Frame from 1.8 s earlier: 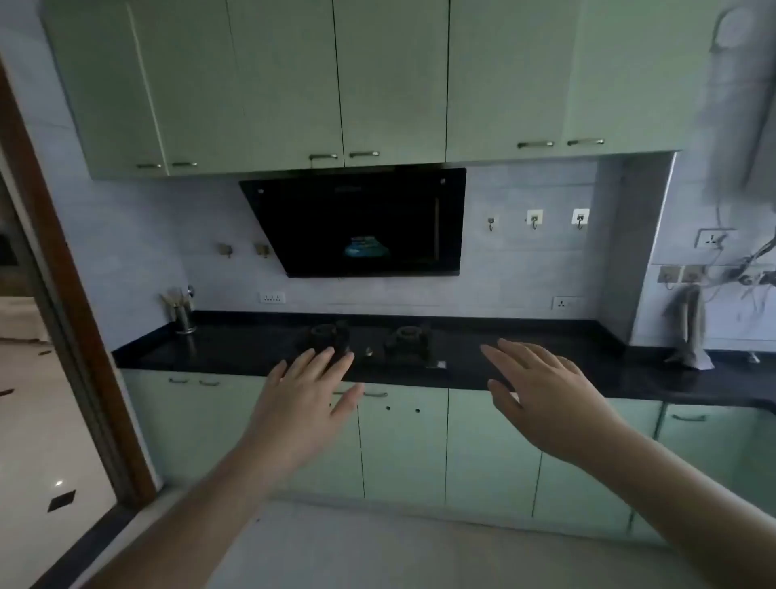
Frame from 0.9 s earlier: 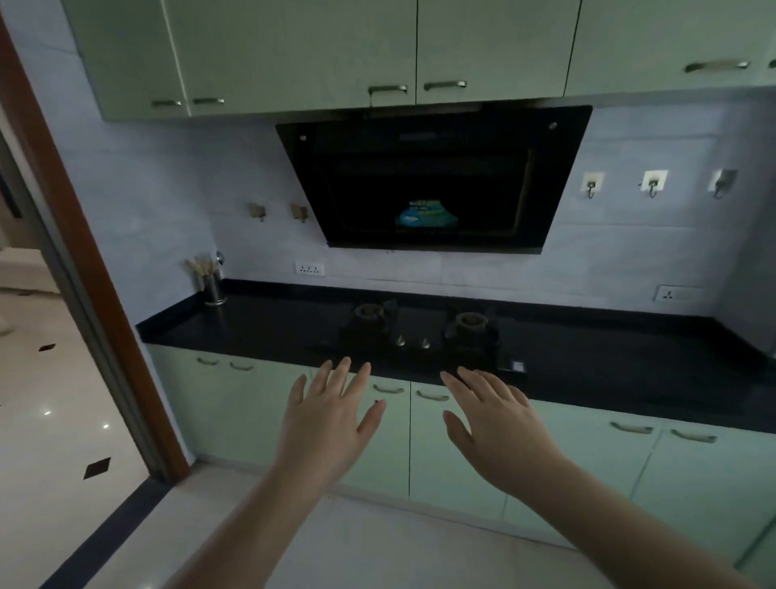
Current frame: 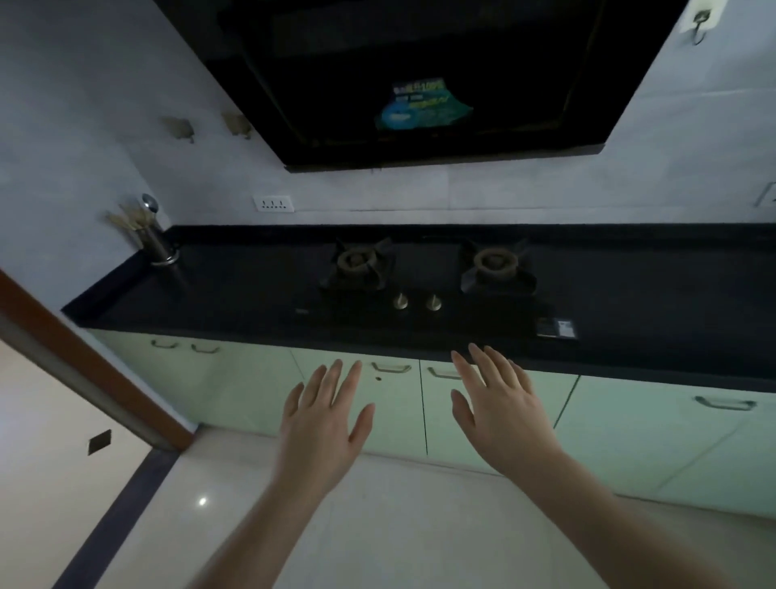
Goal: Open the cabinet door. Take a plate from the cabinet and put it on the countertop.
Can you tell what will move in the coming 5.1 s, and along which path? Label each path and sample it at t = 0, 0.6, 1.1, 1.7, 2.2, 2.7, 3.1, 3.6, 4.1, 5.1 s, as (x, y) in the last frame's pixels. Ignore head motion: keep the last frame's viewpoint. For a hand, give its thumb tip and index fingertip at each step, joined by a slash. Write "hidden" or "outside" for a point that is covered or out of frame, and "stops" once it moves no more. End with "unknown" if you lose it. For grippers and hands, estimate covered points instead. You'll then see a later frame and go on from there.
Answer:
pale green cabinet door: (371, 406) (371, 406) (371, 406) (357, 404) (356, 413) (320, 423) (317, 420) (313, 422) (278, 430) (278, 430)
pale green cabinet door: (483, 423) (483, 423) (483, 423) (498, 412) (498, 422) (520, 460) (531, 466) (569, 476) stops
left hand: (368, 405)/(354, 372) (339, 386)/(339, 360) (387, 390)/(386, 373) (397, 388)/(395, 368) (377, 425)/(377, 410) (327, 456)/(320, 455) (320, 465)/(329, 460) (313, 490)/(316, 477) (245, 503)/(252, 485) (309, 451)/(318, 413)
right hand: (452, 389)/(456, 350) (384, 379)/(393, 354) (420, 387)/(429, 367) (428, 391)/(441, 375) (417, 429)/(442, 417) (471, 484)/(501, 483) (502, 511)/(509, 488) (555, 537)/(567, 520) (419, 492)/(433, 473) (364, 468)/(389, 434)

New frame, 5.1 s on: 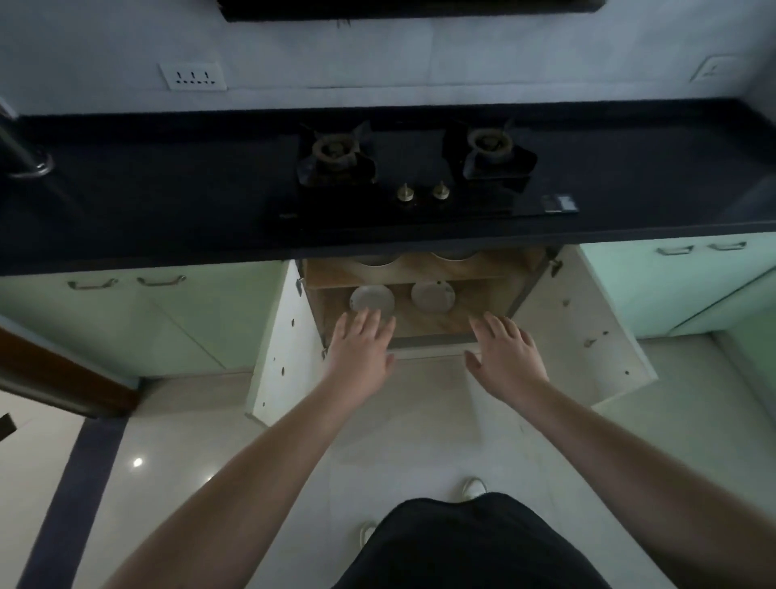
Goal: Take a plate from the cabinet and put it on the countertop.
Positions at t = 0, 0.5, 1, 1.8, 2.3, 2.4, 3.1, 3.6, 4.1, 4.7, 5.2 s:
white plate with Life lettering: (453, 255) (453, 255) (453, 255) (453, 255) (453, 255) (453, 255) (451, 245) (455, 257) (461, 303) (404, 310) (481, 274)
left hand: (397, 348)/(390, 311) (448, 316)/(438, 285) (452, 294)/(440, 277) (437, 289)/(432, 273) (442, 265)/(437, 244) (440, 257)/(435, 237) (430, 242)/(426, 237) (432, 257)/(431, 246) (427, 318)/(426, 298) (352, 333)/(352, 298) (408, 297)/(418, 256)
right hand: (464, 350)/(476, 315) (495, 324)/(506, 295) (489, 292)/(491, 268) (458, 291)/(461, 275) (464, 265)/(469, 250) (465, 259)/(471, 243) (476, 244)/(478, 247) (480, 259)/(482, 246) (498, 317)/(489, 298) (458, 324)/(450, 299) (536, 291)/(530, 259)

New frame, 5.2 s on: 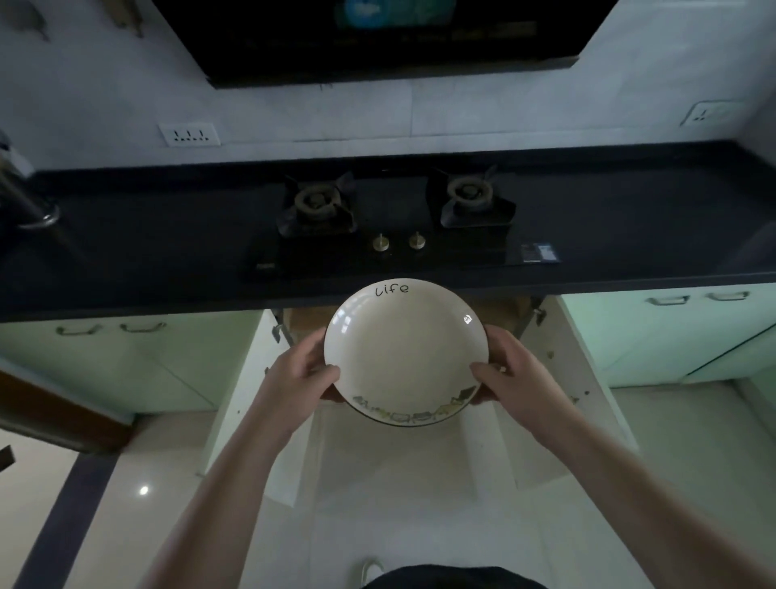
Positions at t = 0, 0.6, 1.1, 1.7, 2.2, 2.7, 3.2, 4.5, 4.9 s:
white plate with Life lettering: (406, 352) (352, 386) (49, 499) outside outside outside outside (49, 262) (52, 257)
left hand: (332, 375)/(347, 330) (273, 456)/(269, 399) outside outside outside outside outside outside outside
right hand: (472, 368)/(469, 332) (420, 371)/(404, 339) (140, 443)/(104, 423) outside outside outside (14, 266)/(28, 247) (69, 257)/(84, 252) (70, 247)/(87, 246)

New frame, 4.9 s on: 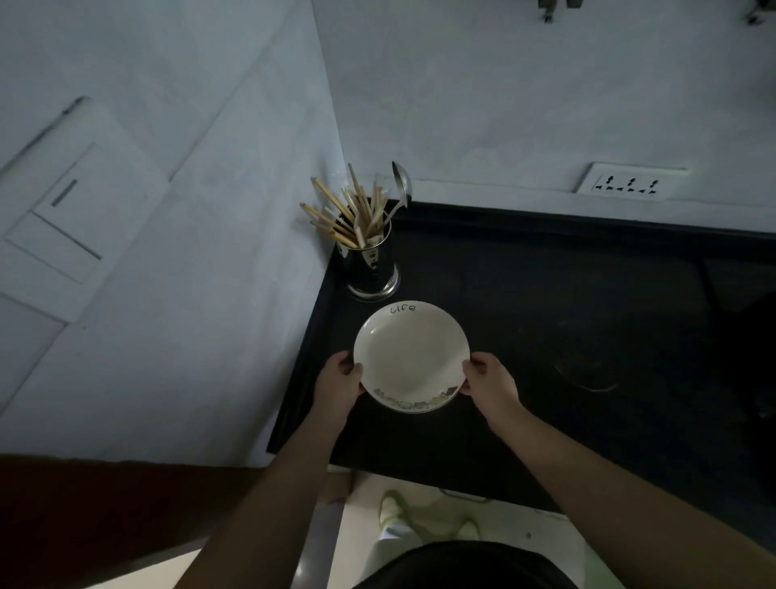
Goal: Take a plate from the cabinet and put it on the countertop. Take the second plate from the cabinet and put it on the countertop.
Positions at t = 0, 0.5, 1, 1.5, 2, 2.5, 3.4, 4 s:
left hand: (362, 368)/(349, 352) (369, 388)/(370, 377) (392, 415)/(390, 399) (419, 509)/(413, 441) outside outside outside unknown
right hand: (463, 363)/(469, 354) (476, 366)/(476, 359) (498, 398)/(486, 393) (488, 523)/(494, 460) outside outside unknown

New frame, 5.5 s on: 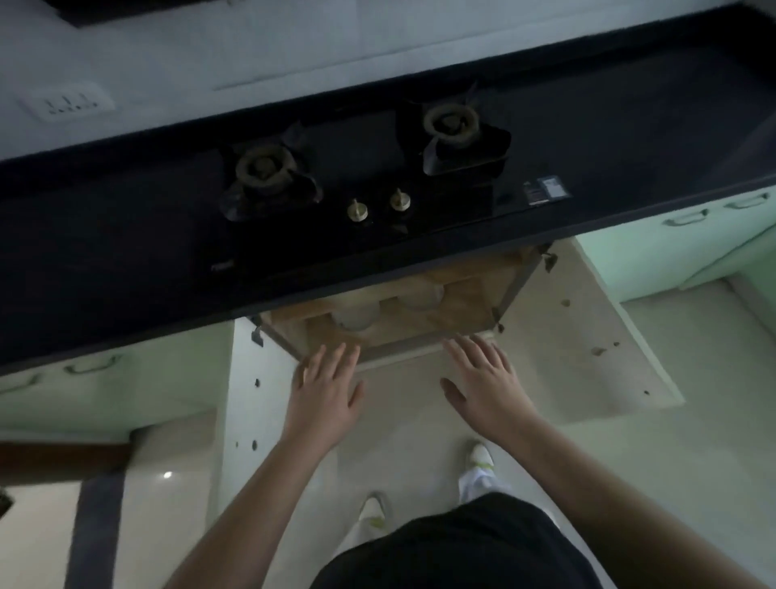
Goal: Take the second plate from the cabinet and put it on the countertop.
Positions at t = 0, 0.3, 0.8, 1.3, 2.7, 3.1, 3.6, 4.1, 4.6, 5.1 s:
white plate with Life lettering: (341, 279) (341, 279) (341, 279) (341, 279) (341, 279) (342, 264) (343, 263) (355, 298) (371, 367) (364, 485)
left hand: (363, 379)/(353, 345) (379, 375)/(357, 343) (333, 427)/(315, 394) (354, 351)/(339, 332) (327, 289)/(317, 275) (313, 268)/(304, 261) (320, 274)/(315, 268) (331, 313)/(325, 299) (343, 396)/(334, 372) (310, 539)/(286, 492)
right hand: (443, 378)/(446, 337) (443, 351)/(437, 316) (416, 393)/(410, 357) (396, 340)/(391, 316) (364, 281)/(367, 260) (365, 246)/(369, 237) (370, 251)/(372, 241) (385, 278)/(384, 280) (407, 347)/(400, 336) (424, 437)/(404, 420)

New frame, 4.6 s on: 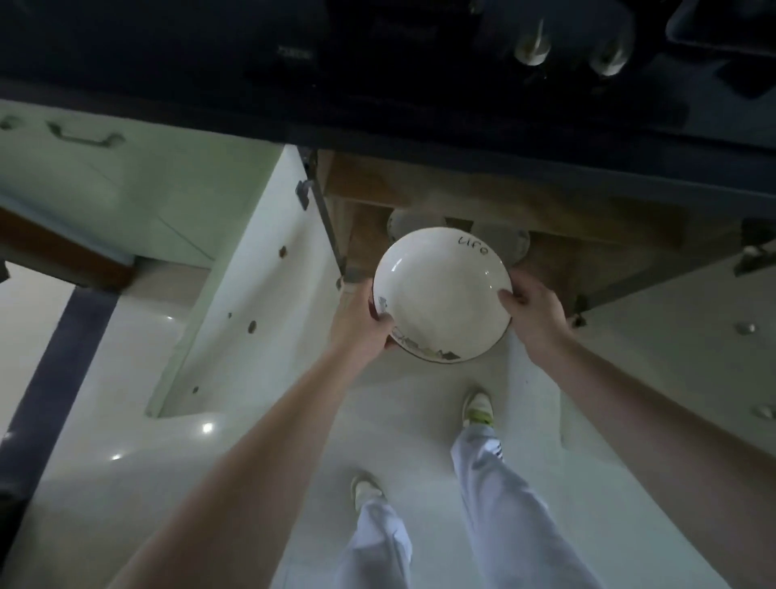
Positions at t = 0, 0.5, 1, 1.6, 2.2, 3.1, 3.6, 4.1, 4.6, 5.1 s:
white plate with Life lettering: (443, 294) (441, 492) hidden hidden hidden outside outside outside outside outside
left hand: (389, 315)/(389, 279) (292, 547)/(281, 448) unknown
right hand: (500, 290)/(495, 271) (581, 459)/(561, 411) unknown

